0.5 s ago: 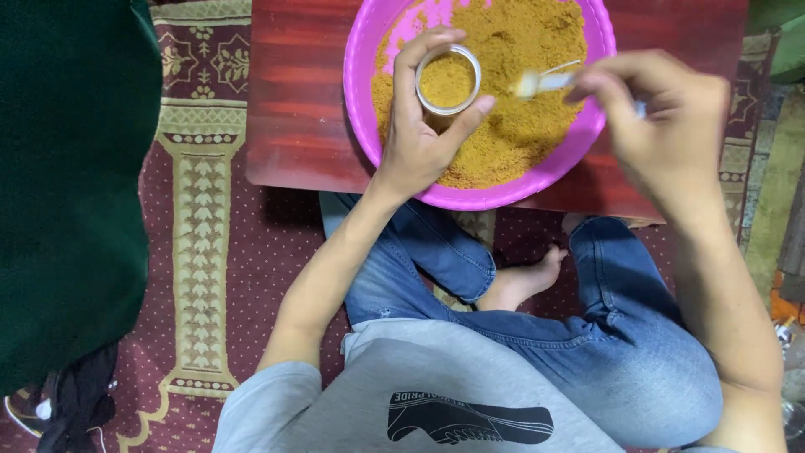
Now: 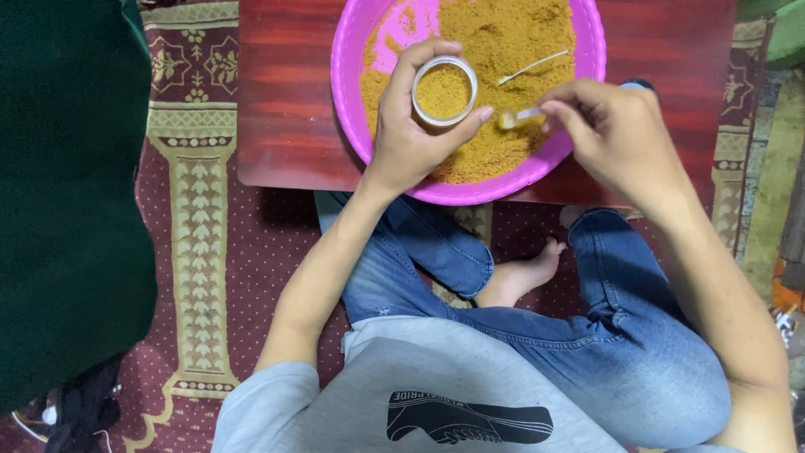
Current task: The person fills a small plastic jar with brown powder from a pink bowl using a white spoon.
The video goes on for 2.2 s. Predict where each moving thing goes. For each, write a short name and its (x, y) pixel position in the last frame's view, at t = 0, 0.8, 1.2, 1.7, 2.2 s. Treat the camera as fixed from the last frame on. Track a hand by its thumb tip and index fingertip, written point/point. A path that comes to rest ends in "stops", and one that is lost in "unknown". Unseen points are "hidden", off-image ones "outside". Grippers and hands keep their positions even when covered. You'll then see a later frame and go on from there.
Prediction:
small clear plastic jar: (444, 93) (452, 100) (451, 98) (441, 90) (461, 95)
white plastic spoon: (526, 115) (541, 72) (532, 69) (529, 103) (476, 93)
left hand: (486, 115)/(453, 49) (492, 130)/(461, 55) (484, 124)/(454, 51) (477, 110)/(437, 50) (496, 129)/(460, 53)
right hand: (554, 108)/(543, 103) (594, 75)/(593, 68) (587, 75)/(568, 77) (562, 90)/(550, 84) (518, 108)/(503, 91)

